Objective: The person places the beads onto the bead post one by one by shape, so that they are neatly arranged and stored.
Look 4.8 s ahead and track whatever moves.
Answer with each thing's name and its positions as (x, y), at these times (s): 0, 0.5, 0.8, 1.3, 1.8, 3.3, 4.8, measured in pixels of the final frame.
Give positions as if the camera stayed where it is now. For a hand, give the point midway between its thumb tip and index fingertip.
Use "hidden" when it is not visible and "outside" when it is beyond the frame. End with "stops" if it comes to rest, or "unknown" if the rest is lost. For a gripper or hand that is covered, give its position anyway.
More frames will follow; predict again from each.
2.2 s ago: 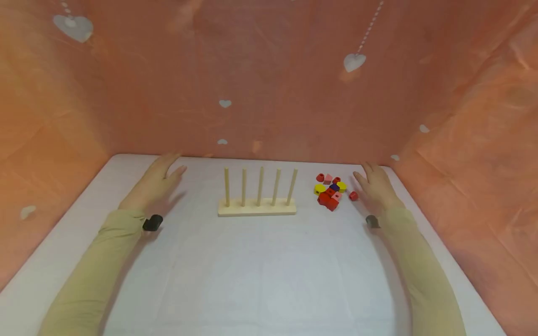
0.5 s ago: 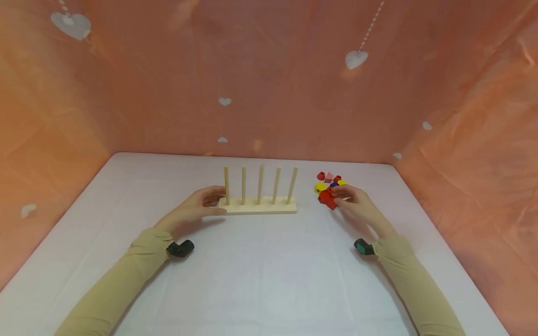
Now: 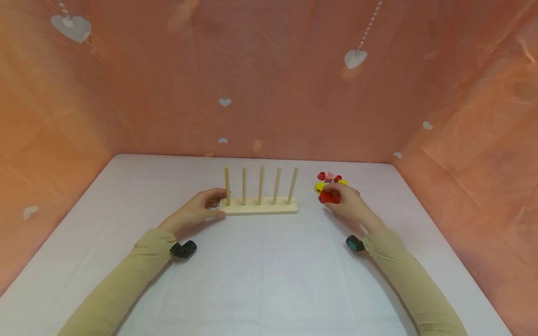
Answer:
red faceted bead: (325, 197) (326, 197) (323, 197) (325, 193) (328, 188) (237, 151) (231, 194)
right hand: (321, 198) (318, 198) (317, 197) (319, 193) (321, 190) (234, 151) (231, 193)

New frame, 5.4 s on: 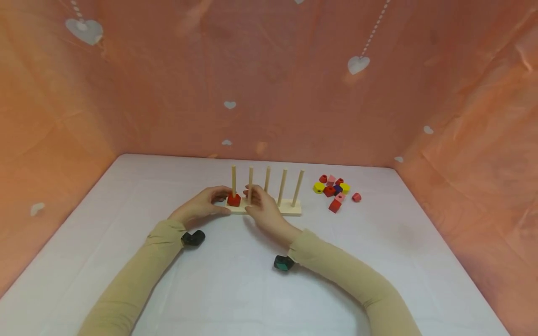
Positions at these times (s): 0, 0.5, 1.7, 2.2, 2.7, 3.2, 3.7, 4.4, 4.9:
yellow faceted bead: (319, 188) (319, 188) (318, 187) (319, 186) (318, 190) (322, 166) (294, 145) (239, 156) (235, 161)
right hand: (243, 197) (278, 185) (315, 184) (314, 186) (314, 189) (316, 166) (291, 146) (234, 155) (230, 158)

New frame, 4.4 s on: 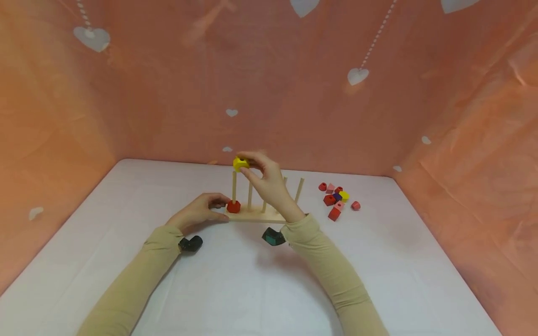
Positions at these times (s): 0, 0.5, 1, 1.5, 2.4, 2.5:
yellow faceted bead: (240, 163) (236, 168) (235, 183) (234, 200) stops
right hand: (236, 163) (231, 165) (231, 176) (232, 193) (256, 175) (264, 170)

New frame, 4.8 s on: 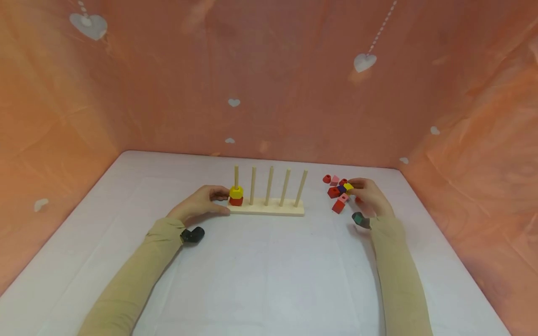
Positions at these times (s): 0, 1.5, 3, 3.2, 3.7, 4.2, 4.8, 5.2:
yellow faceted bead: (348, 188) (347, 168) (237, 162) (236, 161) (237, 171) (237, 179) (237, 183) (237, 183)
right hand: (345, 187) (341, 167) (232, 162) (231, 161) (233, 167) (237, 175) (243, 183) (258, 182)

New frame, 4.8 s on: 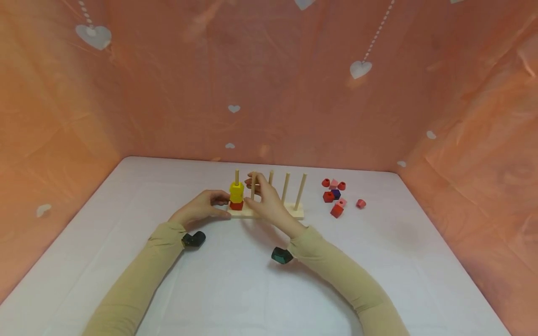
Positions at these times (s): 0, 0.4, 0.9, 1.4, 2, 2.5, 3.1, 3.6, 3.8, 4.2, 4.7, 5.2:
small rounded red bead: (361, 203) (361, 203) (361, 203) (361, 203) (361, 203) (361, 204) (362, 196) (345, 157) (324, 150) (272, 156) (255, 163) (252, 172)
right hand: (242, 187) (257, 186) (305, 170) (341, 166) (360, 191) (356, 203) (357, 197) (340, 156) (318, 148) (267, 156) (251, 165) (248, 173)

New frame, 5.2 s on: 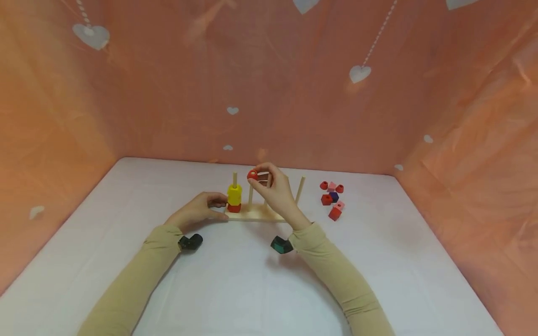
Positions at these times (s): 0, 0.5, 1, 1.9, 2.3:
small rounded red bead: (252, 175) (253, 181) (251, 197) (250, 209) (250, 209)
right hand: (247, 176) (250, 177) (245, 197) (249, 201) (274, 195)

